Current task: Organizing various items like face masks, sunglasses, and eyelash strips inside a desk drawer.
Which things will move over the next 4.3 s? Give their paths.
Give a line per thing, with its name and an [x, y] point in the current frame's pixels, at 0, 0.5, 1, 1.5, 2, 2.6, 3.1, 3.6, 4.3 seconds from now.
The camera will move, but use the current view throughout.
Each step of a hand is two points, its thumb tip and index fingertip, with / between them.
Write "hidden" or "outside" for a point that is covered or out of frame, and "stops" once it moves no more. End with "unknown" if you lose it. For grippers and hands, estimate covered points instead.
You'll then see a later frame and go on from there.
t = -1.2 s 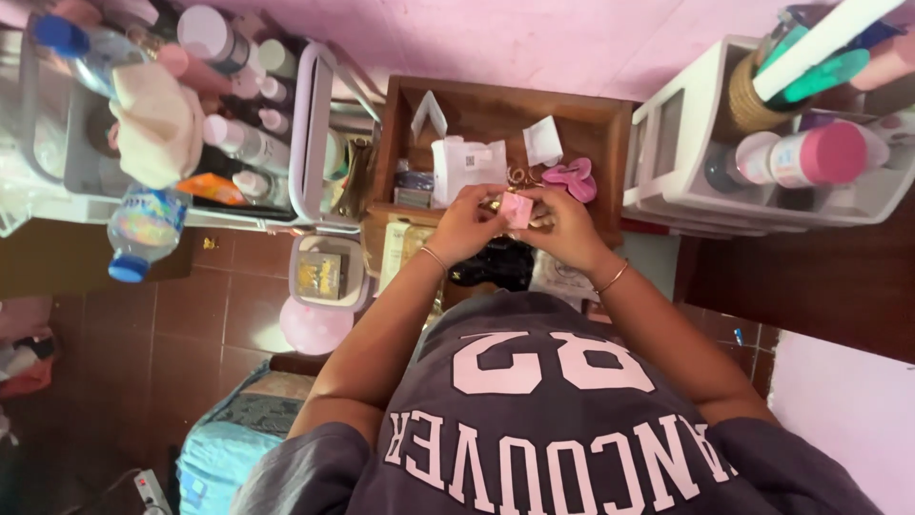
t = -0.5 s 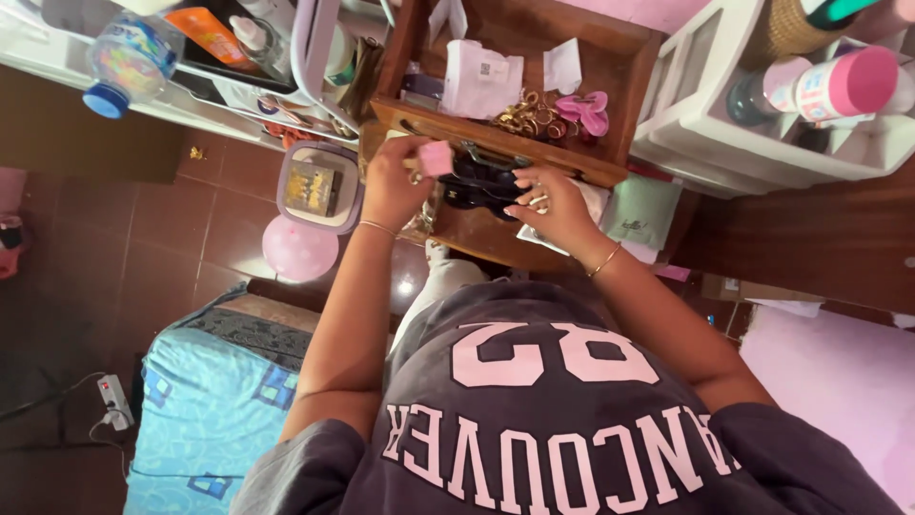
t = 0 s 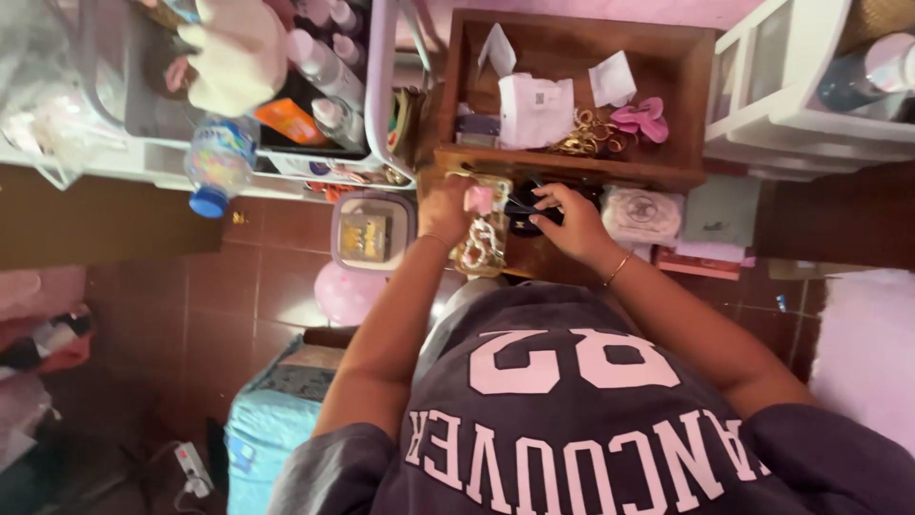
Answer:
large white pouch with QR code: [536, 110] [536, 110] [536, 110] [606, 56] [606, 96] stops
white and red medicine box: hidden hidden hidden [511, 83] [533, 60] [551, 129] [514, 217] [531, 243] [544, 262]
left hand: [476, 210]/[474, 183] [477, 205]/[474, 176] [513, 124]/[490, 113] [529, 83]/[503, 50] [549, 73]/[521, 29] [516, 115]/[515, 102] [492, 213]/[484, 194] [504, 241]/[503, 226] [515, 266]/[516, 251]
right hand: [533, 220]/[537, 193] [526, 198]/[528, 182] [566, 147]/[567, 140] [585, 87]/[586, 80] [546, 108]/[559, 60] [552, 162]/[553, 117] [509, 245]/[514, 201] [551, 270]/[553, 234] [571, 280]/[576, 262]

